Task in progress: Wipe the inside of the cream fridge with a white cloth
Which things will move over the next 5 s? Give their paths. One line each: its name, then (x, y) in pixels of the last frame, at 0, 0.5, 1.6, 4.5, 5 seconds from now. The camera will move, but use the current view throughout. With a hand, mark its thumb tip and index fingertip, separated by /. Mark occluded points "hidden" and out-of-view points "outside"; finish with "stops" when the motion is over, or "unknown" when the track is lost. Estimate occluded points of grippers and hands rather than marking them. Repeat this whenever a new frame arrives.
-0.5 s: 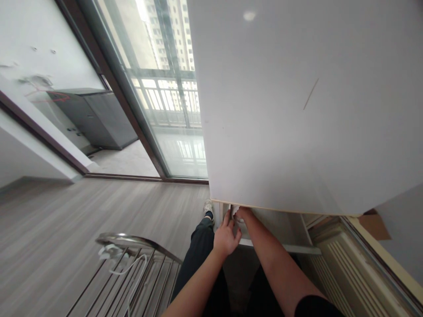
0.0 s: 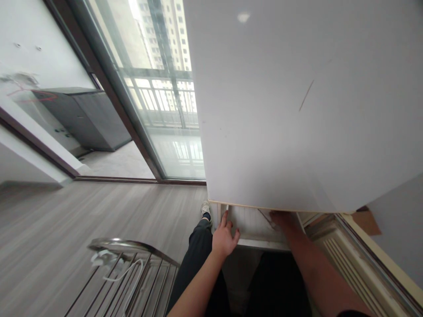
white cloth: hidden (246, 231) (260, 227) hidden hidden
white drawer: (261, 227) (269, 229) (267, 229) (268, 230) (265, 226)
left hand: (237, 230)/(234, 228) (237, 230)/(234, 227) (237, 231)/(234, 228) (236, 243)/(228, 226) (240, 245)/(227, 227)

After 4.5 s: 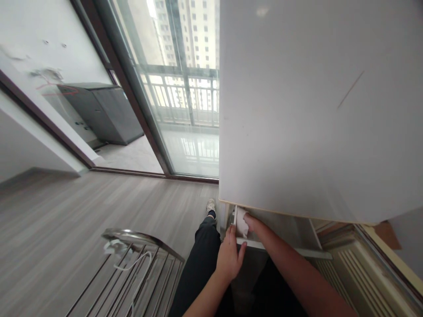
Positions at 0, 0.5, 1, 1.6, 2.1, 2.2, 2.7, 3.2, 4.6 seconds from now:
white cloth: hidden hidden (269, 237) (295, 242) (306, 234) (308, 232) (319, 225) (313, 224) hidden
white drawer: (278, 233) (273, 229) (274, 228) (273, 231) (272, 229) (272, 230) (270, 229) (269, 229) (273, 232)

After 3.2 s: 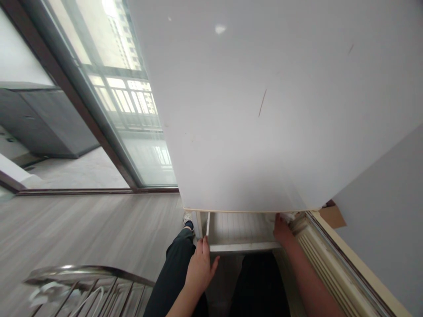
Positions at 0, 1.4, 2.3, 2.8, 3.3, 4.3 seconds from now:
white cloth: (280, 217) hidden hidden (246, 259) (256, 261) (253, 264)
left hand: (213, 253)/(207, 236) (210, 254)/(208, 236) (204, 254)/(207, 238) (201, 254)/(207, 238) stops

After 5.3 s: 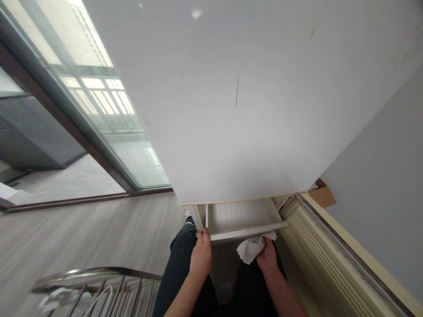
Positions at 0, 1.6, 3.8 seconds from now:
white cloth: (252, 248) (243, 259) (234, 233)
white drawer: (243, 219) (244, 218) (242, 210)
left hand: (202, 248)/(207, 229) (203, 249)/(207, 229) (219, 247)/(207, 226)
right hand: (262, 237)/(262, 234) (251, 239)/(245, 238) (243, 212)/(238, 215)

